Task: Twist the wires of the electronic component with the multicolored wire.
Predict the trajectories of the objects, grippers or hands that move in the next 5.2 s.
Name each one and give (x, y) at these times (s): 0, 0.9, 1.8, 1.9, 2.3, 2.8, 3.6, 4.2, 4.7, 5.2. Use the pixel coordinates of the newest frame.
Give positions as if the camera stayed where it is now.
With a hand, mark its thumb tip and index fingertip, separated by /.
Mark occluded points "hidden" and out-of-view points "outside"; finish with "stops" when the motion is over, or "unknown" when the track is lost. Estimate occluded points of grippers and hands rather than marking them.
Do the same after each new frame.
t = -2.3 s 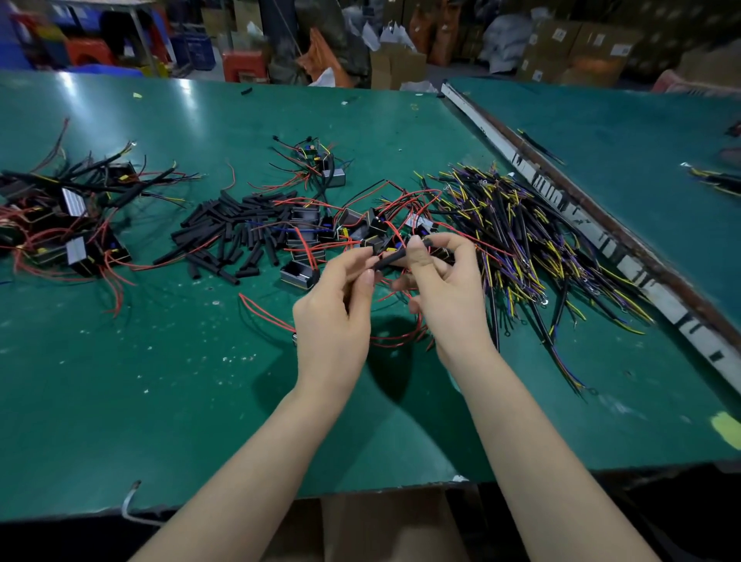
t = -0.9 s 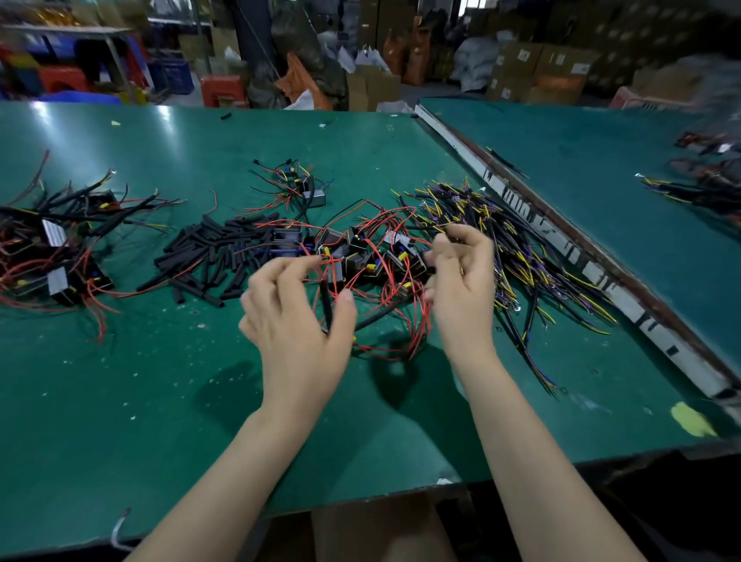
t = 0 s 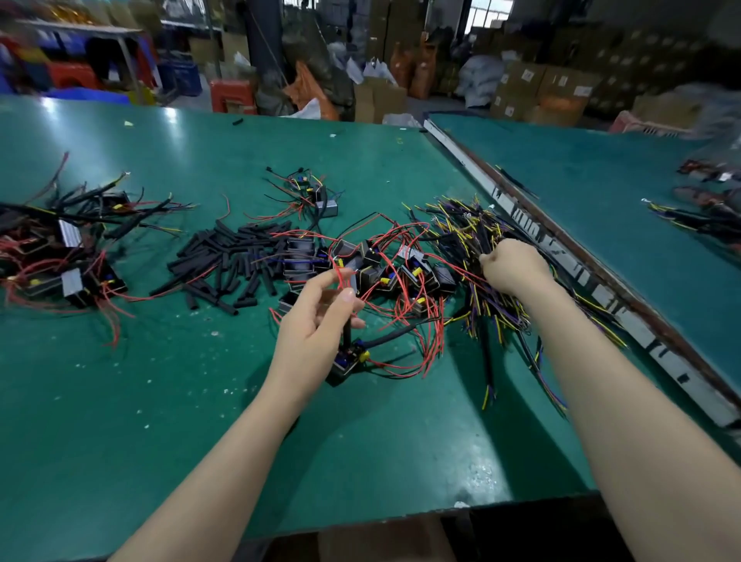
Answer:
electronic component with red and black leads: (347, 363) (341, 358) (336, 359) (336, 359) (341, 357) (341, 355) (343, 359) (341, 361) (325, 379) (327, 368)
black heat shrink tube: (347, 329) (345, 322) (341, 330) (342, 330) (343, 327) (342, 327) (343, 330) (344, 332) (336, 328) (343, 309)
black-sleeved multicolored wire with ring terminal: (485, 240) (378, 277) (357, 350) (358, 350) (366, 345) (368, 348) (404, 328) (421, 316) (427, 298) (431, 296)
black-sleeved multicolored wire: hidden (434, 289) (439, 196) (476, 155) hidden hidden hidden hidden hidden hidden
left hand: (350, 290)/(356, 273) (336, 280)/(336, 274) (349, 290)/(326, 270) (353, 290)/(332, 270) (351, 287)/(344, 277) (345, 285)/(347, 286) (344, 287)/(351, 287) (350, 289)/(357, 283) (362, 311)/(379, 310) (377, 296)/(390, 301)
right hand: (484, 254)/(499, 272) (393, 282)/(384, 282) (439, 196)/(436, 198) (480, 160)/(477, 162) (405, 252)/(401, 253) (354, 311)/(354, 315) (359, 299)/(366, 296) (394, 276)/(397, 276) (398, 281)/(396, 277) (401, 277)/(398, 275)

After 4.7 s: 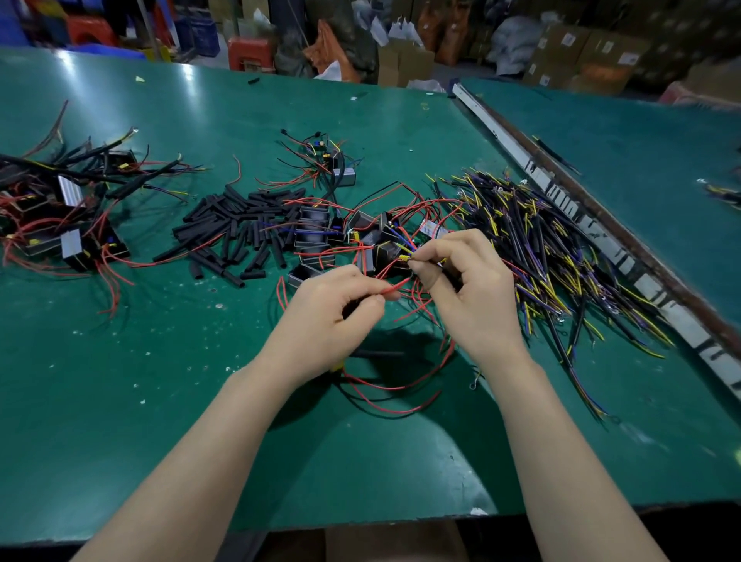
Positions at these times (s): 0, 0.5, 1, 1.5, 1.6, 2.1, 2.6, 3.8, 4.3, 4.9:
electronic component with red and black leads: (336, 364) (338, 351) (332, 355) (330, 355) (330, 356) (328, 354) (330, 360) (323, 359) (301, 361) (307, 355)
black heat shrink tube: (351, 308) (359, 287) (352, 291) (351, 283) (352, 284) (346, 277) hidden hidden hidden hidden
black-sleeved multicolored wire with ring terminal: (454, 280) (458, 278) (450, 282) (442, 282) (443, 282) (439, 282) (433, 284) (430, 283) (423, 300) (428, 294)
left hand: (380, 291)/(399, 291) (397, 275)/(412, 281) (395, 272)/(408, 275) (391, 264)/(402, 272) (390, 267)/(402, 269) (389, 259)/(397, 263) (379, 252)/(388, 258) (383, 265)/(383, 276) (380, 301)/(383, 308) (376, 267)/(383, 275)
right hand: (421, 259)/(419, 255) (425, 255)/(422, 252) (415, 260)/(411, 259) (406, 262)/(403, 263) (409, 261)/(406, 261) (406, 262)/(403, 263) (404, 262)/(402, 263) (406, 266)/(402, 265) (395, 283)/(387, 286) (395, 272)/(393, 268)

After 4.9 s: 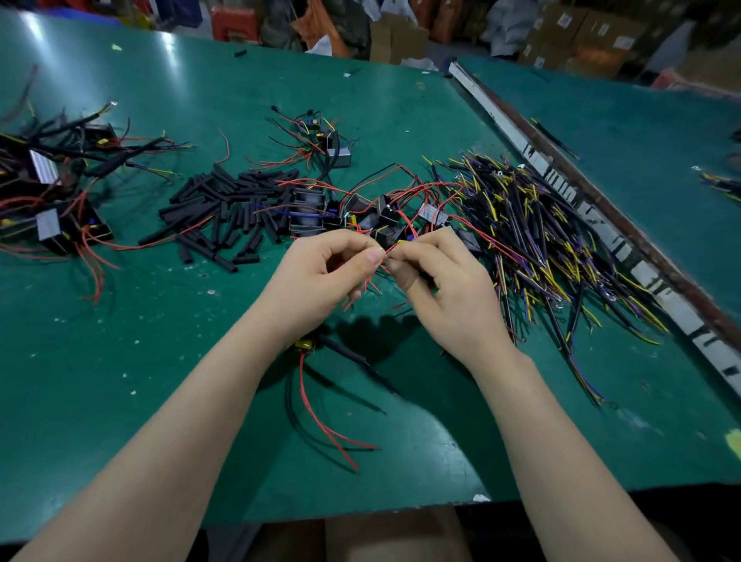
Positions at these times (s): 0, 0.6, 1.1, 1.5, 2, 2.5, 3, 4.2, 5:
electronic component with red and black leads: (304, 342) (319, 356) (308, 351) (310, 358) (320, 363) (316, 344) (314, 349) (307, 362) (314, 329)
left hand: (376, 252)/(383, 260) (376, 258)/(375, 260) (381, 276)/(382, 276) (385, 271)/(387, 274) (394, 261)/(389, 261) (388, 256)/(395, 263) (392, 267)/(386, 260) (403, 268)/(383, 255) (349, 248)/(369, 241)
right hand: (395, 257)/(393, 253) (391, 281)/(387, 267) (398, 276)/(394, 274) (400, 267)/(398, 281) (403, 255)/(401, 277) (398, 256)/(398, 256) (397, 264)/(396, 275) (400, 259)/(397, 245) (404, 249)/(405, 253)

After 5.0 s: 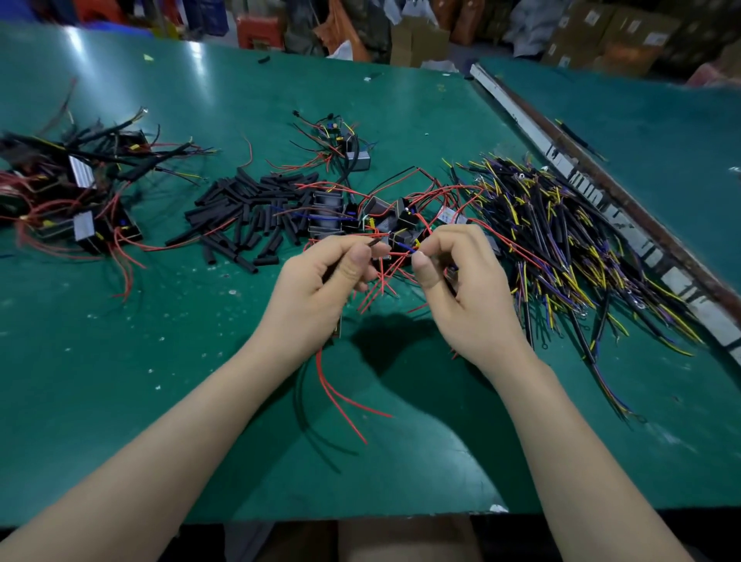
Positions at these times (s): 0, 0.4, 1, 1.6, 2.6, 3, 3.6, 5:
electronic component with red and black leads: (331, 331) (322, 358) (308, 374) (305, 366) (263, 297) (261, 311) (266, 302) (292, 356)
black-sleeved multicolored wire with ring terminal: (448, 278) (438, 280) (433, 283) (428, 280) (432, 292) (431, 301) (437, 300) (438, 288)
left hand: (367, 251)/(387, 244) (373, 254)/(387, 247) (372, 246)/(383, 234) (369, 243)/(373, 236) (375, 285)/(374, 287) (365, 256)/(363, 262) (379, 266)/(376, 268) (370, 259)/(367, 269)
right hand: (422, 253)/(423, 257) (413, 257)/(413, 259) (407, 259)/(408, 263) (403, 260)/(406, 264) (387, 272)/(388, 272) (378, 271)/(383, 276) (397, 255)/(397, 258) (395, 263)/(394, 263)

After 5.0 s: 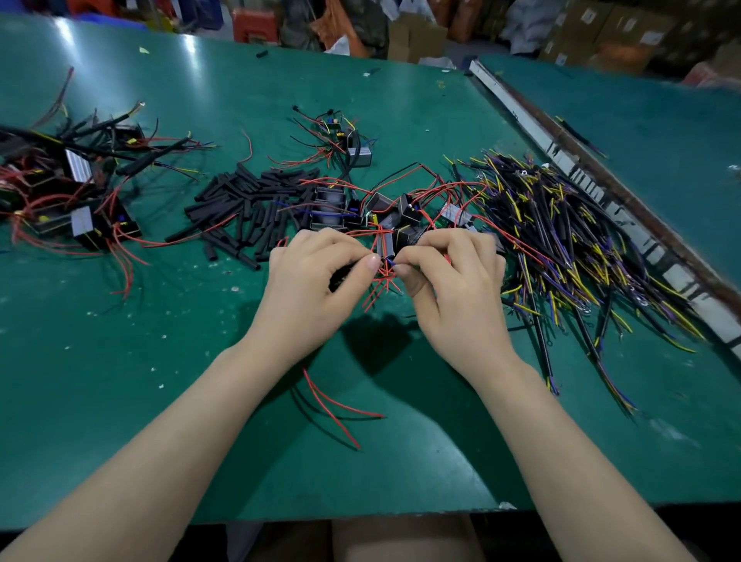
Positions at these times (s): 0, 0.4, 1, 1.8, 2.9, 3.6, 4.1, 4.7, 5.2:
electronic component with red and black leads: (299, 353) (273, 296) (296, 361) (336, 314) (286, 361) (295, 372) (292, 370) (277, 283) (286, 368)
black heat shrink tube: (339, 277) (346, 277) (364, 268) (389, 256) (376, 273) (360, 277) (345, 278) (362, 295) (345, 273)
black-sleeved multicolored wire with ring terminal: (446, 285) (448, 286) (449, 286) (460, 265) (437, 297) (438, 293) (448, 288) (443, 299) (452, 286)
left hand: (377, 255)/(373, 266) (374, 256)/(379, 260) (379, 269)/(385, 270) (368, 273)/(366, 271) (374, 279)/(376, 267) (379, 272)/(375, 271) (370, 269)/(367, 267) (392, 291)/(388, 285) (371, 263)/(370, 262)
right hand: (403, 259)/(401, 260) (404, 259)/(399, 258) (408, 259)/(403, 260) (433, 249)/(430, 254) (398, 271)/(393, 268) (396, 272)/(394, 269) (400, 280)/(403, 271) (405, 287)/(403, 287) (413, 274)/(402, 269)

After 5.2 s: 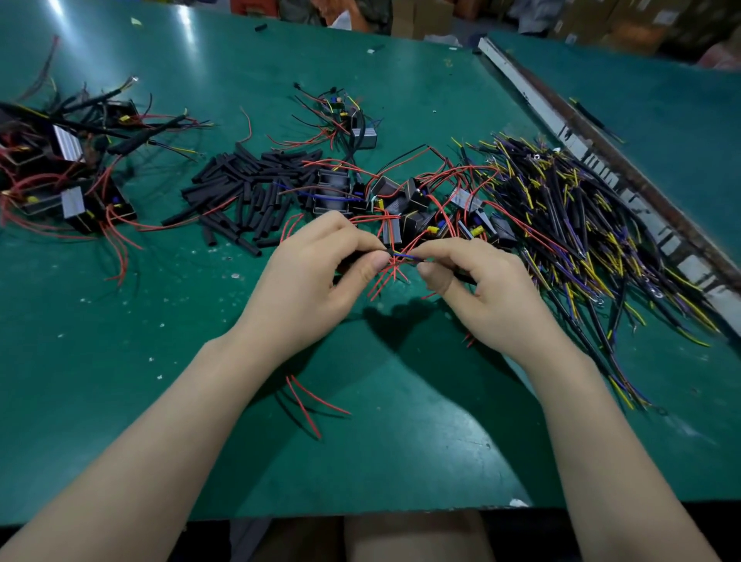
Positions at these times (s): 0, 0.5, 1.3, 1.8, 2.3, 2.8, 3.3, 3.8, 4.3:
electronic component with red and black leads: (289, 359) (263, 275) (302, 334) (294, 354) (301, 358) (290, 341) (299, 345) (291, 360) (335, 300)
black heat shrink tube: (351, 261) (364, 267) (391, 248) (375, 263) (377, 258) (362, 219) (383, 231) (366, 246) (406, 230)
black-sleeved multicolored wire with ring terminal: (463, 276) (454, 277) (479, 269) (462, 275) (462, 275) (442, 230) (475, 240) (497, 242) (517, 231)
left hand: (378, 251)/(377, 249) (395, 258)/(382, 258) (368, 245)/(364, 247) (370, 253)/(371, 250) (388, 256)/(378, 258) (353, 213)/(368, 237) (372, 224)/(389, 249) (379, 234)/(380, 245) (371, 231)/(371, 240)
right hand: (422, 263)/(410, 257) (414, 264)/(408, 254) (432, 257)/(430, 240) (423, 266)/(421, 263) (419, 263)/(420, 251) (415, 247)/(413, 253) (413, 223)/(406, 240) (405, 246)/(398, 260) (441, 222)/(441, 252)

